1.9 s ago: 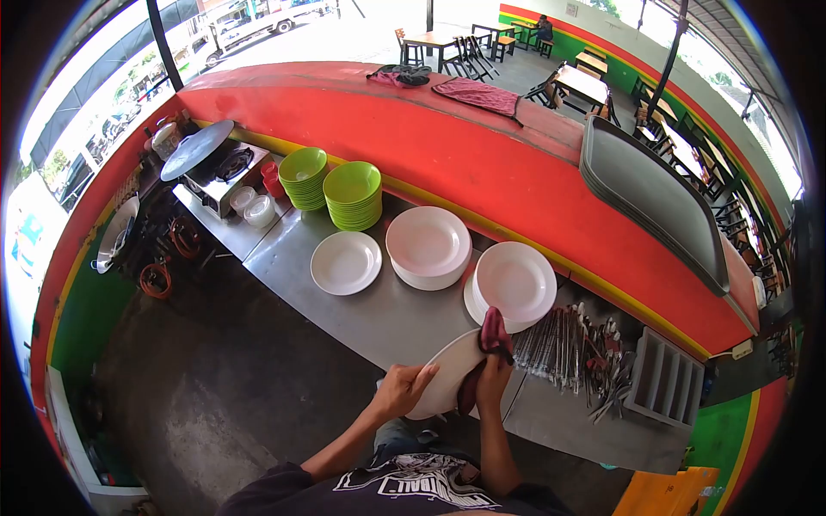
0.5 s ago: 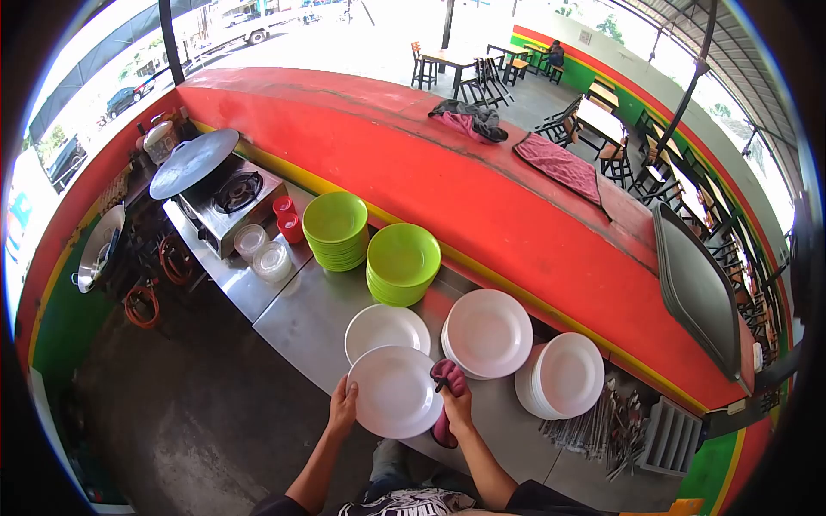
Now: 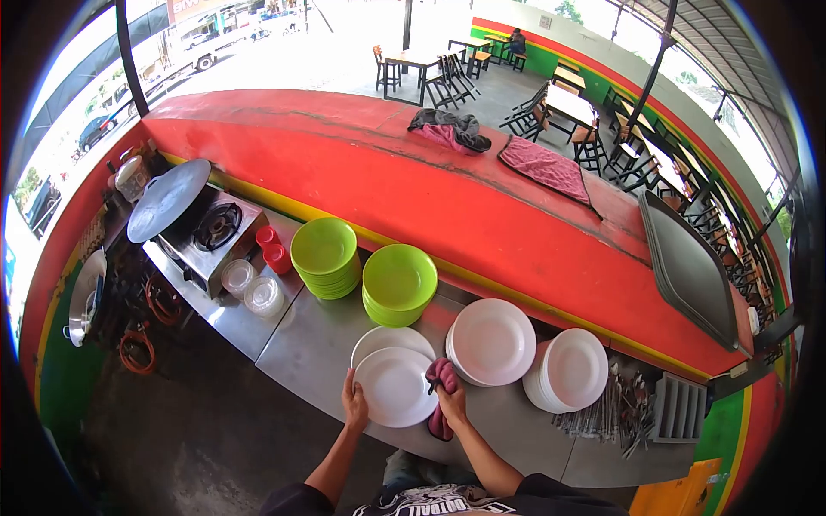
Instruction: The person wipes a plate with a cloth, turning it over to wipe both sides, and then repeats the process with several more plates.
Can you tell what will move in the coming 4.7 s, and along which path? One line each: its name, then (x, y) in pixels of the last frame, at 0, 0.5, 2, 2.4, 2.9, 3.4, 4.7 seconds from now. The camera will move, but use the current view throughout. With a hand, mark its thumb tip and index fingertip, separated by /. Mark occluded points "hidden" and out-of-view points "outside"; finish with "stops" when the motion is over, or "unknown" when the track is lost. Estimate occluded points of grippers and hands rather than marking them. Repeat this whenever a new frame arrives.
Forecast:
white plate: (396, 386) (393, 370) stops
white plate: (493, 341) (493, 341) (486, 344) (491, 364) (559, 466) (549, 482) (569, 494)
maroon and black cloth: (441, 390) (445, 398) (477, 418) (490, 424) (593, 447) (556, 497) (590, 474)
left hand: (356, 382)/(351, 369) (357, 381)/(344, 369) (462, 347)/(448, 325) (464, 372)/(455, 353) (540, 468)/(534, 451) (530, 499)/(525, 481) (561, 488)/(558, 475)
right hand: (435, 383)/(441, 371) (444, 390)/(448, 382) (488, 418)/(501, 407) (508, 418)/(512, 408) (578, 460)/(590, 436) outside/(531, 502) (560, 487)/(575, 463)

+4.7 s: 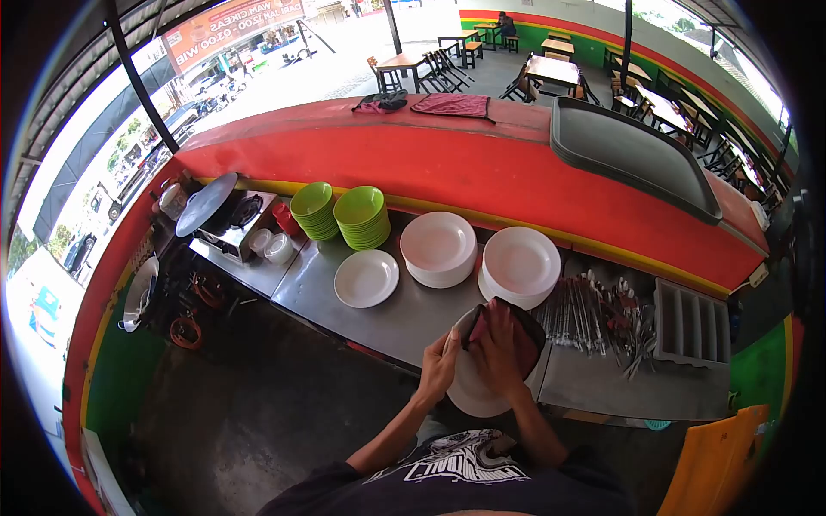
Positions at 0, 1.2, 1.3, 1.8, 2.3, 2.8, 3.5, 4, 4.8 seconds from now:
white plate: (490, 361) (468, 324) (461, 324) (446, 338) (443, 340) (451, 338) (459, 349) (468, 354) (533, 367)
maroon and black cloth: (508, 335) (492, 353) (490, 349) (468, 372) (473, 371) (476, 365) (489, 381) (496, 383) (538, 424)
left hand: (456, 331)/(466, 329) (423, 314)/(434, 304) (415, 312)/(426, 301) (441, 349)/(430, 321) (431, 358)/(422, 331) (434, 354)/(429, 329) (448, 365)/(438, 337) (455, 373)/(452, 345) (468, 360)/(470, 349)
right hand: (473, 346)/(480, 314) (462, 390)/(462, 355) (469, 384)/(468, 353) (441, 396)/(438, 371) (450, 397)/(441, 378) (456, 396)/(450, 377) (460, 405)/(455, 385) (471, 409)/(470, 391) (551, 416)/(553, 406)

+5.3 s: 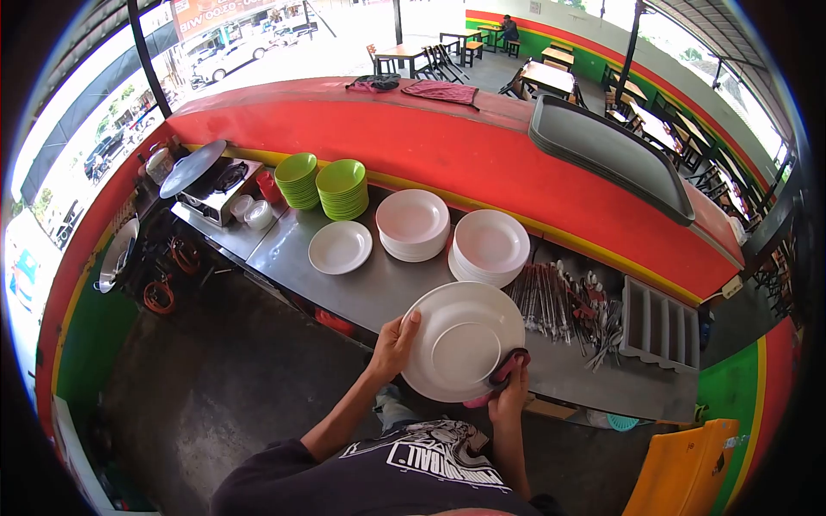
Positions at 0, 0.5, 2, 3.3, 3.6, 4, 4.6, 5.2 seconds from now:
white plate: (462, 342) (433, 379) (399, 300) (361, 287) (346, 264) (345, 257) (344, 253) (340, 248)
maroon and black cloth: (505, 374) (462, 350) (434, 326) (398, 264) (385, 243) (374, 261) (370, 260) (371, 273)
left hand: (416, 314)/(430, 323) (435, 338)/(435, 340) (351, 279)/(383, 284) (322, 266)/(336, 273) (313, 255)/(321, 252) (316, 249)/(315, 248) (315, 250)/(310, 248) (318, 260)/(311, 264)
right hand: (520, 361)/(511, 352) (472, 335)/(470, 324) (426, 335)/(440, 311) (413, 253)/(401, 257) (388, 243)/(384, 243) (373, 253)/(374, 256) (371, 247)/(374, 252) (387, 252)/(385, 259)

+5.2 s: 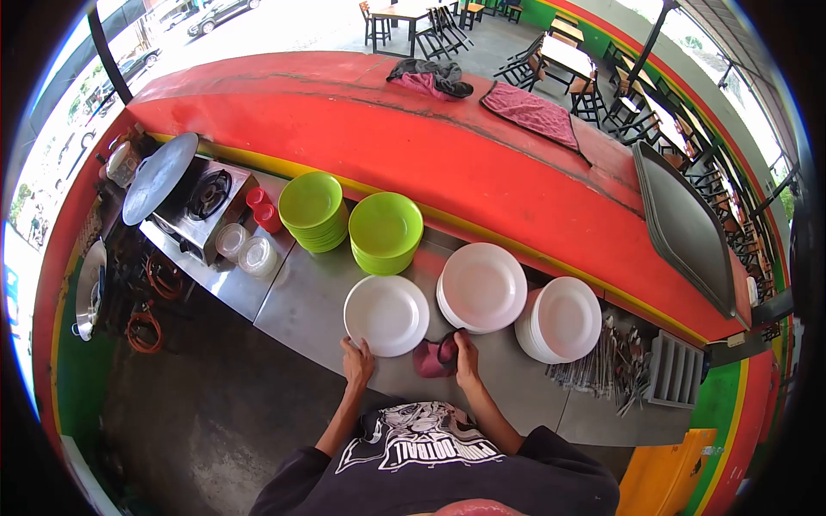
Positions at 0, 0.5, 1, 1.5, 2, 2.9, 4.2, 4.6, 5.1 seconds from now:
white plate: (483, 286) (483, 286) (482, 286) (445, 291) (477, 351) (530, 437) (571, 453) (556, 438) (537, 447)
maroon and black cloth: (436, 357) (452, 349) (465, 352) (464, 358) (479, 363) (528, 458) (598, 438) (573, 437) (562, 436)
left hand: (363, 340)/(351, 339) (440, 293)/(421, 285) (453, 294)/(437, 271) (418, 286)/(412, 271) (433, 338)/(442, 329) (497, 444)/(503, 434) (558, 441)/(552, 439) (538, 441)/(540, 431) (544, 447)/(536, 435)
right hand: (457, 334)/(451, 336) (477, 326)/(464, 330) (493, 331)/(486, 329) (492, 338)/(480, 330) (486, 366)/(483, 349) (503, 484)/(501, 461) (576, 447)/(587, 428) (568, 447)/(581, 433) (564, 434)/(573, 423)

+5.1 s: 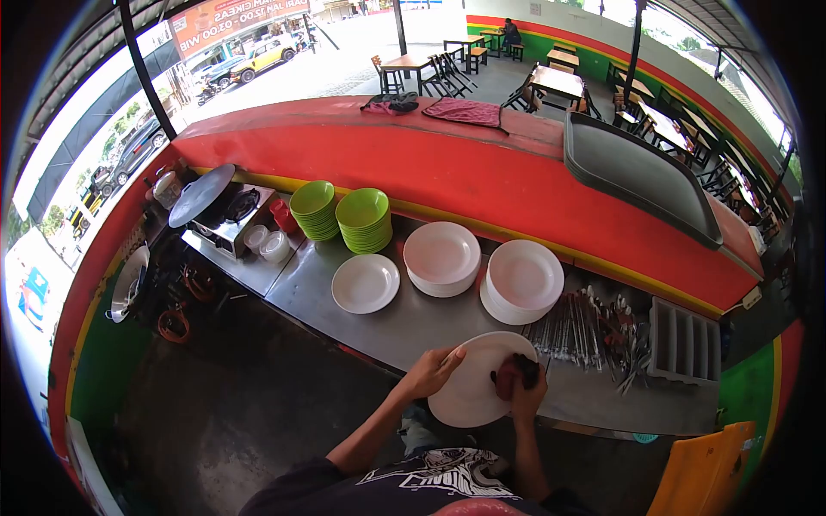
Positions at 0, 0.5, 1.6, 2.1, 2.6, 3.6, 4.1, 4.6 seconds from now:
white plate: (480, 379) (462, 405) (482, 403) (513, 370) (489, 401) (489, 400) (520, 417) (500, 411)
maroon and black cloth: (514, 375) (494, 382) (524, 396) (538, 390) (527, 401) (555, 399) (562, 408) (559, 399)
left hand: (463, 350)/(465, 351) (469, 371)/(473, 363) (477, 376)/(480, 372) (473, 358)/(476, 364) (478, 368)/(472, 374) (451, 364)/(455, 364) (477, 410)/(493, 392) (468, 403)/(464, 405)
right hand: (515, 373)/(526, 362) (492, 377)/(505, 364) (521, 395)/(533, 378) (543, 383)/(539, 372) (527, 393)/(526, 381) (574, 394)/(564, 367) (554, 411)/(558, 388) (575, 406)/(559, 390)

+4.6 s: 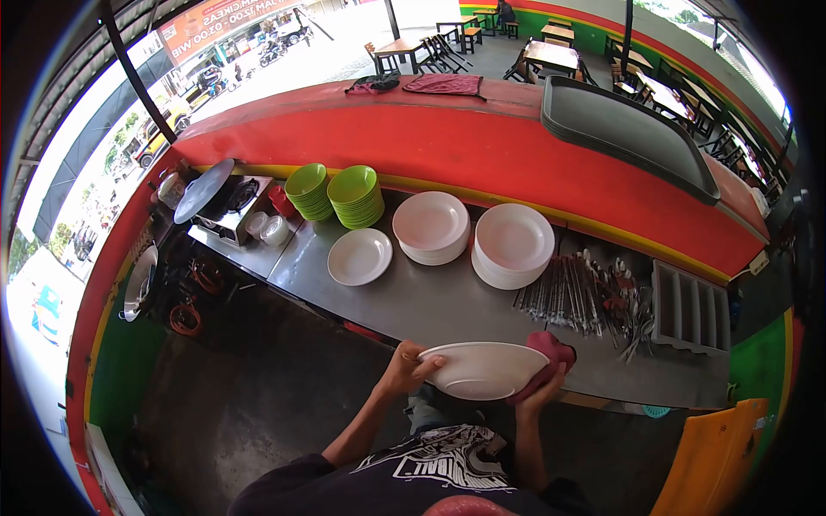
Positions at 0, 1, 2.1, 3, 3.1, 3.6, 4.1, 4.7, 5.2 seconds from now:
white plate: (481, 370) (482, 369) (456, 330) (484, 335) (479, 330) (483, 372) (497, 383) (461, 336) (402, 313)
maroon and black cloth: (547, 360) (555, 348) (445, 370) (473, 370) (497, 370) (546, 372) (562, 383) (520, 357) (455, 330)
left hand: (444, 359)/(443, 363) (459, 352)/(464, 362) (414, 315)/(436, 338) (420, 325)/(435, 357) (409, 322)/(426, 354) (440, 343)/(428, 371) (453, 357)/(461, 365) (423, 345)/(421, 324) (371, 312)/(367, 307)
right hand: (564, 367)/(548, 351) (554, 356)/(574, 349) (437, 393)/(446, 378) (463, 391)/(477, 373) (484, 384)/(504, 367) (555, 363)/(557, 355) (566, 377)/(580, 373) (518, 345)/(523, 336) (447, 321)/(455, 316)

